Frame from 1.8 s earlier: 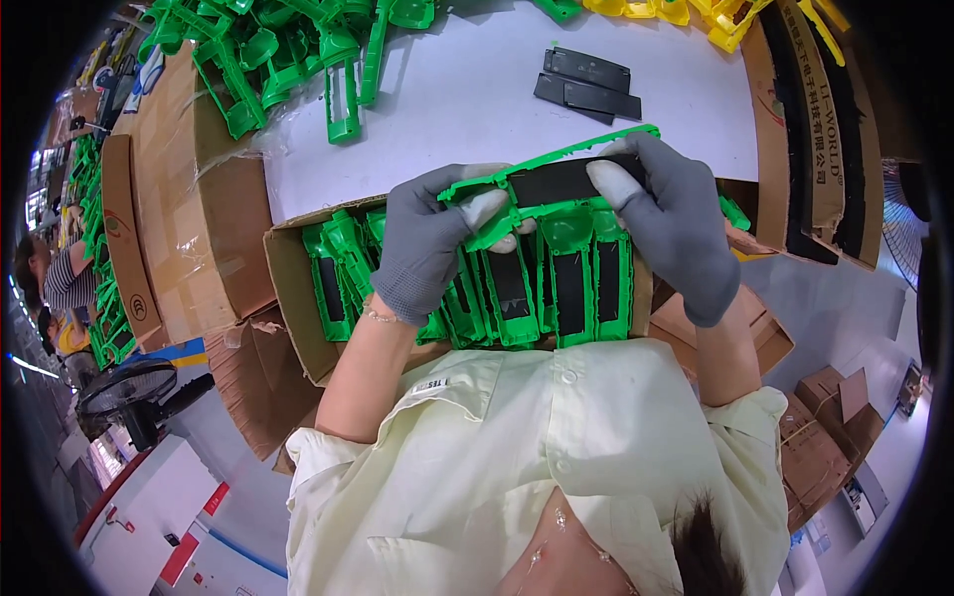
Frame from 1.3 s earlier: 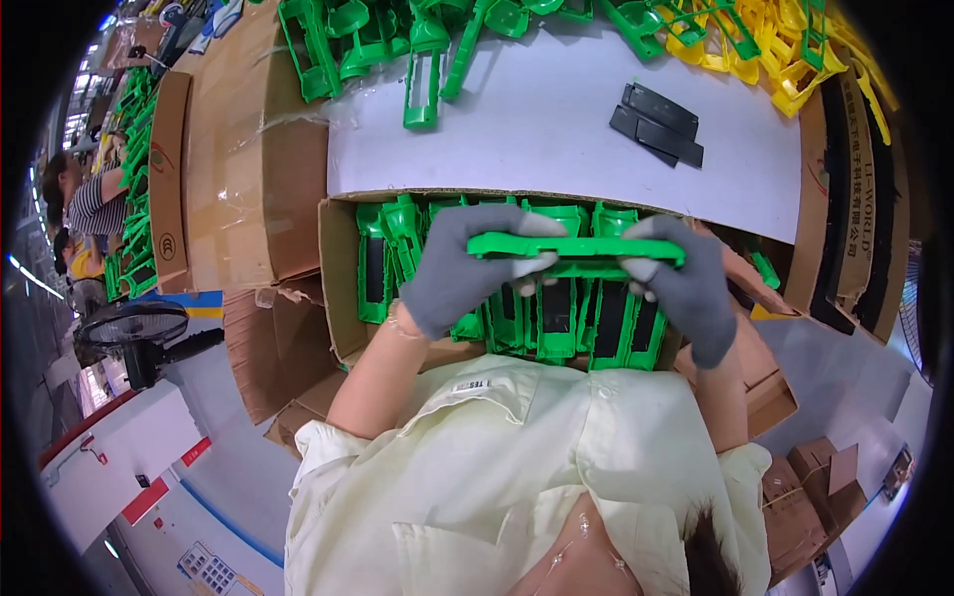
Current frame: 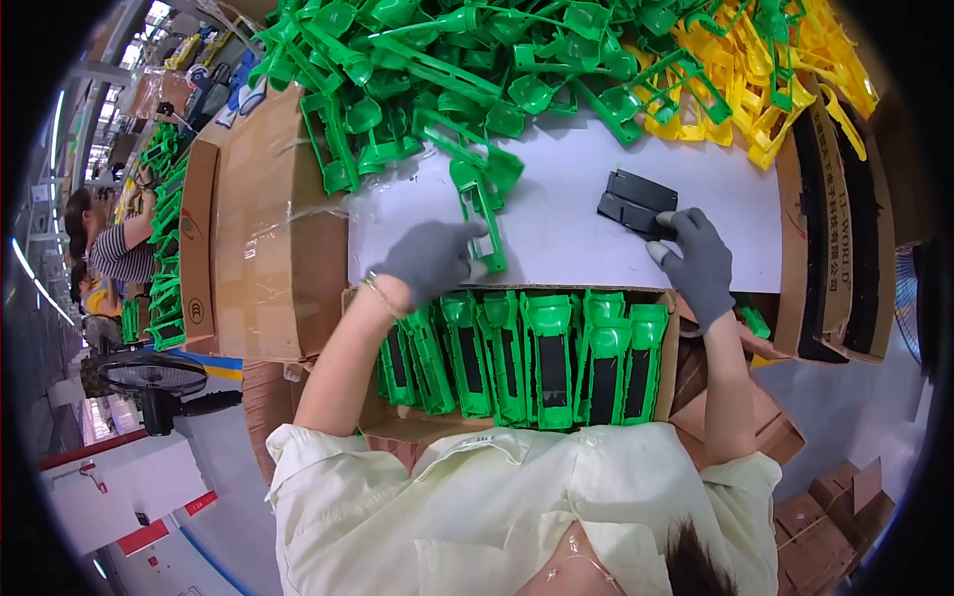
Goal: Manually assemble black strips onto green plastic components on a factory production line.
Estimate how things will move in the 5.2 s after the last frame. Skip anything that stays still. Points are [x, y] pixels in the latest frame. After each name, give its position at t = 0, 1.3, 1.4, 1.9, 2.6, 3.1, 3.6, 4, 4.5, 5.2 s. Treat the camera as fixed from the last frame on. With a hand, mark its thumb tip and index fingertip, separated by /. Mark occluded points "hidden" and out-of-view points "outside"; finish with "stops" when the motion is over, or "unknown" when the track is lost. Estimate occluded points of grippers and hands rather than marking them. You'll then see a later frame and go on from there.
green plastic frame: hidden [482, 178] [499, 227] [557, 273] [576, 304] [584, 302] [586, 308] [586, 314] [576, 336] [415, 367]
black strip: hidden [628, 188] [631, 190] [607, 279] [600, 302] [612, 313] [631, 306] [617, 312] [585, 340] [421, 371]
left hand: [469, 260]/[472, 243] [449, 157]/[422, 109] [443, 210]/[436, 173] [514, 284]/[528, 271] [551, 310]/[558, 296] [554, 308]/[565, 291] [550, 307]/[567, 294] [553, 307]/[564, 298] [549, 342]/[558, 319] [393, 342]/[397, 328]
right hand: [659, 246]/[666, 220] [635, 228]/[633, 196] [638, 228]/[638, 200] [642, 280]/[639, 255] [627, 298]/[626, 280] [643, 307]/[640, 291] [658, 306]/[655, 289] [643, 310]/[642, 294] [638, 315]/[651, 295] [624, 327]/[629, 293]

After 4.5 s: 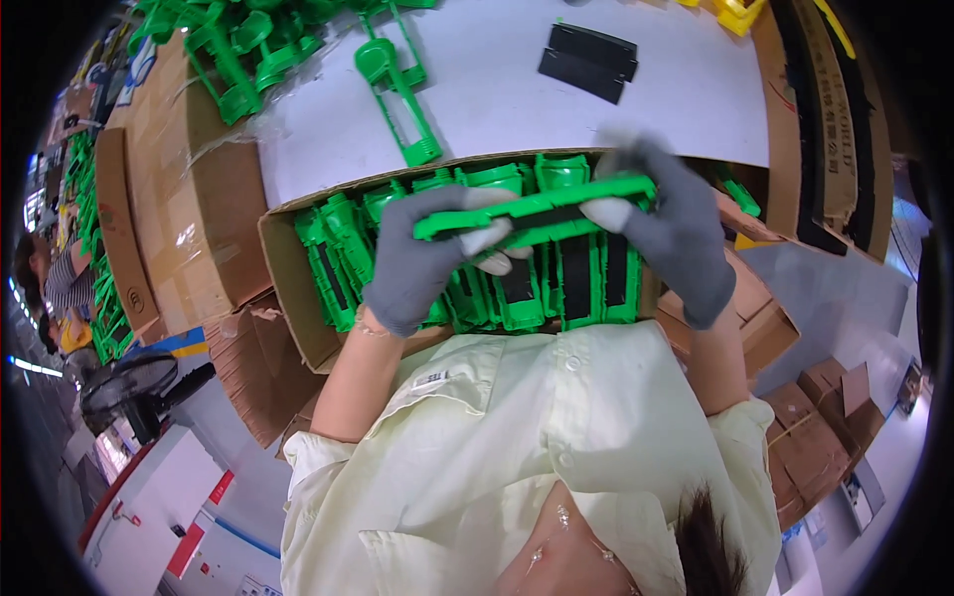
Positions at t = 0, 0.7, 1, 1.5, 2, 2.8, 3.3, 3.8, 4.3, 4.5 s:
green plastic frame: [537, 215] [354, 281] [389, 214] [480, 253] [372, 290] [398, 288] stops
black strip: [549, 219] [334, 297] [373, 281] [482, 242] [374, 293] [391, 292] stops
green plastic frame: [396, 101] [396, 101] [396, 101] [396, 101] [396, 101] [420, 92] [533, 193] [546, 192] [525, 173] [543, 190]
black strip: hidden hidden hidden hidden hidden [601, 51] [646, 52] [614, 109] [567, 185] [569, 187]
left hand: [502, 225]/[510, 196] [323, 259]/[327, 242] [324, 230]/[319, 203] [408, 313]/[411, 294] [341, 271]/[343, 242] [352, 81]/[386, 44] [392, 138]/[507, 206] [441, 184]/[481, 152] [470, 193]/[483, 169] [488, 198]/[501, 176]
right hand: [613, 184]/[627, 159] [596, 200]/[598, 160] [576, 257]/[572, 139] [539, 260]/[535, 148] [631, 109]/[633, 73] [642, 94]/[648, 85] [703, 80]/[682, 57] [659, 128]/[652, 114] [622, 170]/[607, 158] [608, 178]/[600, 166]

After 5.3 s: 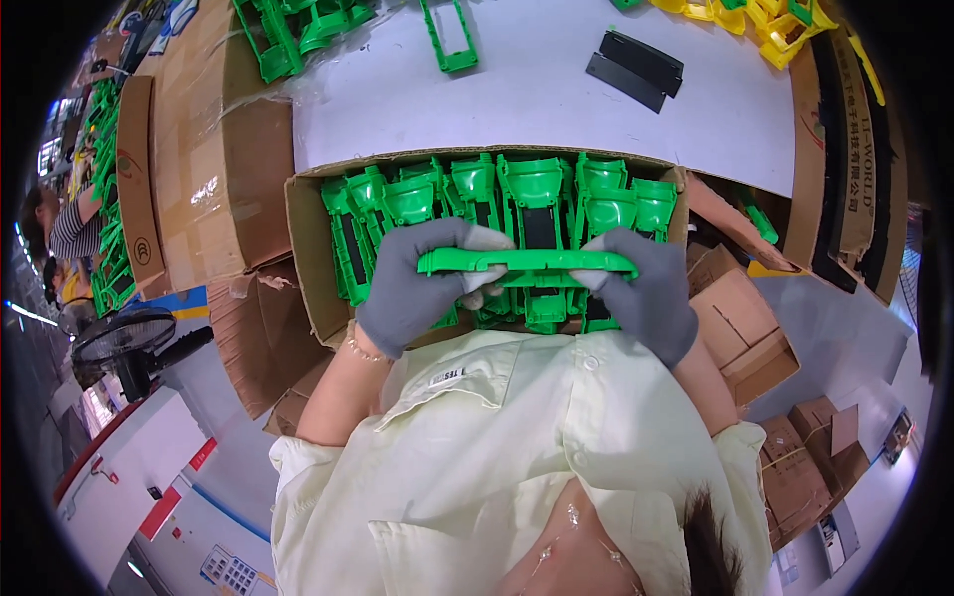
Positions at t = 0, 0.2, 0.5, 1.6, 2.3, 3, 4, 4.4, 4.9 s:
green plastic frame: [526, 268] [427, 261] [420, 222] stops
black strip: [473, 248] [435, 267] [445, 246] stops
green plastic frame: [447, 27] [447, 27] [447, 27] [466, 106] [457, 95] stops
green plastic frame: hidden hidden hidden [436, 50] outside [580, 164] [558, 229] [307, 265] [345, 235]
black strip: [626, 83] [626, 83] [626, 83] [628, 99] [670, 108] [604, 167] [572, 234] [317, 269] [355, 246]
left hand: [499, 268]/[504, 248] [388, 257]/[397, 239] [364, 163]/[355, 123] [437, 88]/[403, 76] [359, 33]/[361, 8] [522, 164]/[534, 145] [526, 221]/[530, 201] [286, 249]/[289, 232] [379, 81]/[368, 48]
right hand: [580, 272]/[592, 256] [578, 270]/[579, 222] [654, 162]/[659, 135] [640, 118]/[652, 102] [681, 118]/[681, 112] [636, 166]/[634, 149] [610, 238]/[614, 214] [627, 224]/[632, 168] [674, 97]/[679, 76]

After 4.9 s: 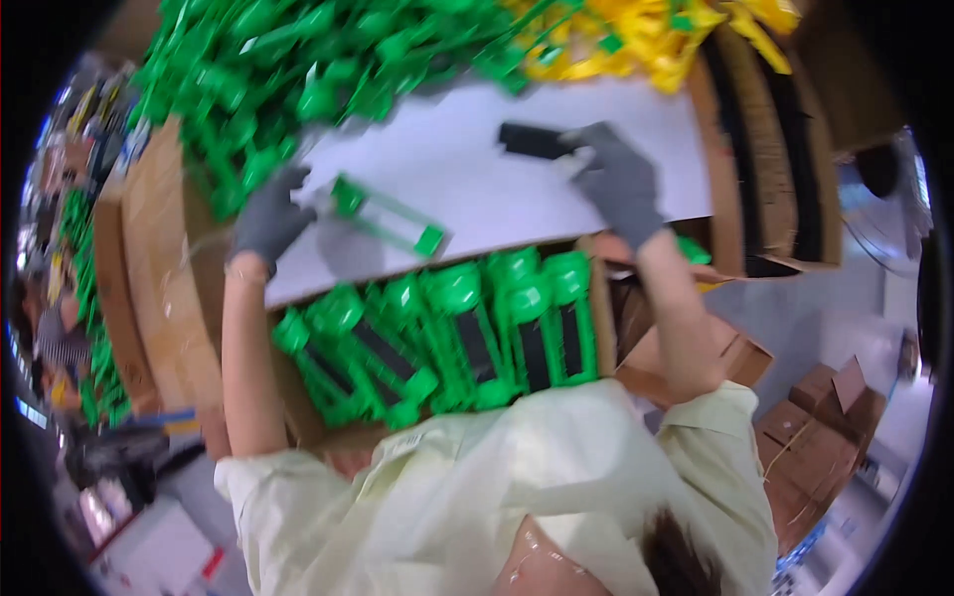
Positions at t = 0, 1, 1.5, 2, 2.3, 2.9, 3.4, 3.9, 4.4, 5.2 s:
green plastic frame: [386, 216] [479, 227] [487, 261] [478, 272] [474, 311] [303, 384] [301, 357] stops
black strip: [538, 142] [500, 248] [507, 263] [493, 271] [474, 319] [300, 395] [309, 375] stops
green plastic frame: hidden hidden hidden hidden hidden hidden hidden [362, 173] [242, 206] [438, 292]
black strip: hidden [532, 141] [532, 141] [532, 141] [532, 141] [532, 141] [530, 142] [535, 156] [572, 146] [494, 254]
left hand: [313, 217]/[299, 184] [430, 246]/[437, 227] [445, 273]/[456, 254] [457, 283]/[461, 265] [444, 319]/[447, 297] [273, 363]/[265, 341] [367, 109]/[348, 87] [338, 209]/[331, 193] [208, 204]/[210, 186] [420, 279]/[428, 256]
right hand: [566, 166]/[566, 145] [536, 234]/[535, 218] [548, 243]/[547, 230] [533, 257]/[551, 233] [521, 299]/[524, 287] [528, 268]/[528, 230] [553, 160]/[563, 140] [555, 177]/[562, 159] [589, 157]/[590, 154] [525, 244]/[515, 235]

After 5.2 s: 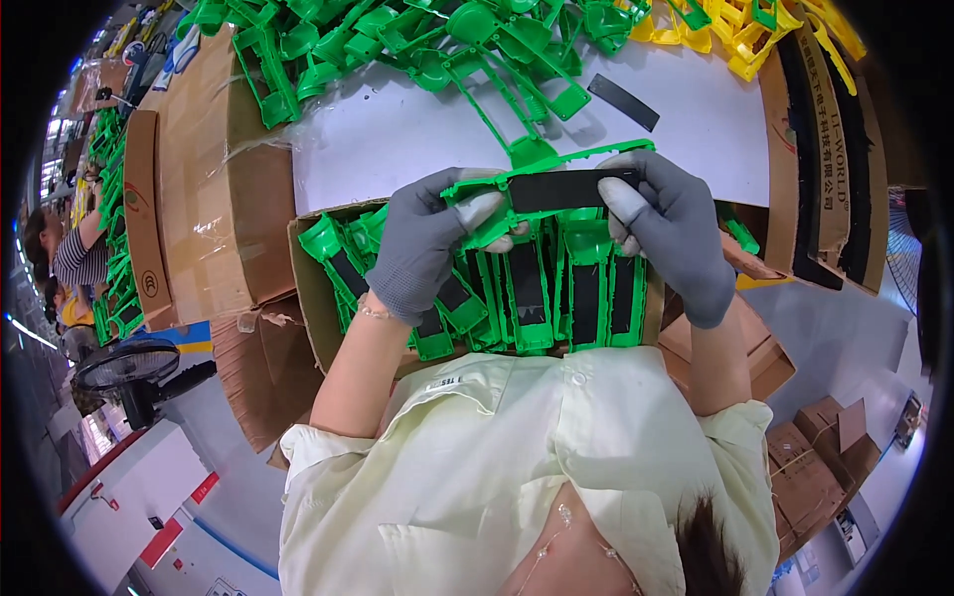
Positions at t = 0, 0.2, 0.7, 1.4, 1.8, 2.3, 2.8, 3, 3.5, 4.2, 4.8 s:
green plastic frame: [544, 191] [549, 197] [549, 198] [460, 287] [331, 299] [323, 257] stops
black strip: [571, 189] [577, 192] [560, 201] [496, 283] [338, 306] [338, 281] [338, 281] [338, 281] [338, 281] [338, 281] hidden
green plastic frame: [502, 113] [502, 113] [502, 113] [502, 113] [502, 113] [500, 119] [474, 112] [422, 103] [452, 174] [535, 218] [521, 253]
black strip: [623, 101] [623, 101] [623, 101] [623, 101] [623, 101] [612, 92] [615, 94] [618, 96] [641, 83] [561, 211] [508, 260]
left hand: [492, 196]/[501, 175] [494, 200]/[503, 179] [505, 215]/[509, 193] [444, 291]/[448, 265] [294, 273]/[288, 250] [508, 158]/[475, 149] [467, 145]/[442, 132] [399, 133]/[390, 125] [388, 194]/[400, 172] [494, 227]/[503, 195] [459, 263]/[458, 238]
right hand: [611, 182]/[599, 173] [614, 189]/[606, 176] [594, 200]/[641, 163] [551, 279]/[549, 233] [637, 150]/[648, 128] [611, 106]/[626, 83] [620, 109]/[635, 84] [624, 110]/[638, 83] [635, 92]/[634, 79] [590, 203]/[587, 186] [552, 259]/[579, 233]

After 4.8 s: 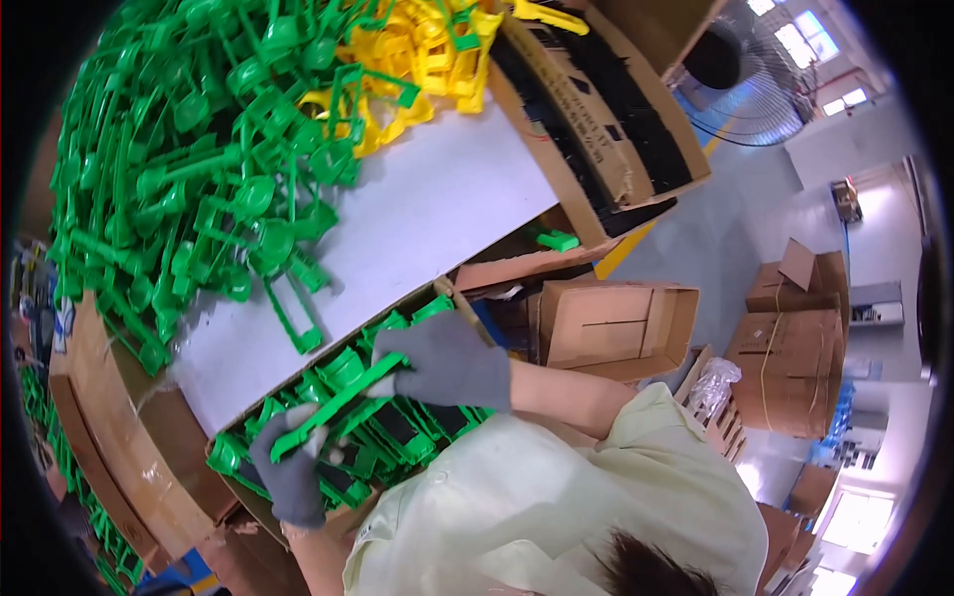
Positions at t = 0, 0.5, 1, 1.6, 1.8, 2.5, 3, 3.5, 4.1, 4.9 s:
green plastic frame: [340, 405] [265, 484] [272, 472] [270, 491] [286, 479] hidden hidden hidden hidden hidden
black strip: [347, 410] [273, 485] [279, 477] [289, 492] [302, 482] hidden hidden hidden hidden hidden
stack of black strips: hidden hidden hidden hidden hidden hidden [675, 164] [682, 153] [686, 133] [443, 212]
left hand: [321, 429]/[313, 409] [239, 493]/[223, 477] [240, 483]/[210, 457] [253, 471]/[219, 444] [271, 465]/[238, 432] [634, 178]/[642, 166] [677, 182]/[656, 160] [686, 177]/[668, 154] [689, 147]/[679, 136] [403, 120]/[384, 92]
right hand: [380, 388]/[393, 354] [676, 163]/[667, 136] [664, 185]/[648, 173] [665, 163]/[648, 155] [675, 166]/[662, 154] [667, 183]/[650, 185] [707, 189]/[683, 177] [703, 177]/[698, 143] [682, 158]/[687, 126] [478, 216]/[453, 186]

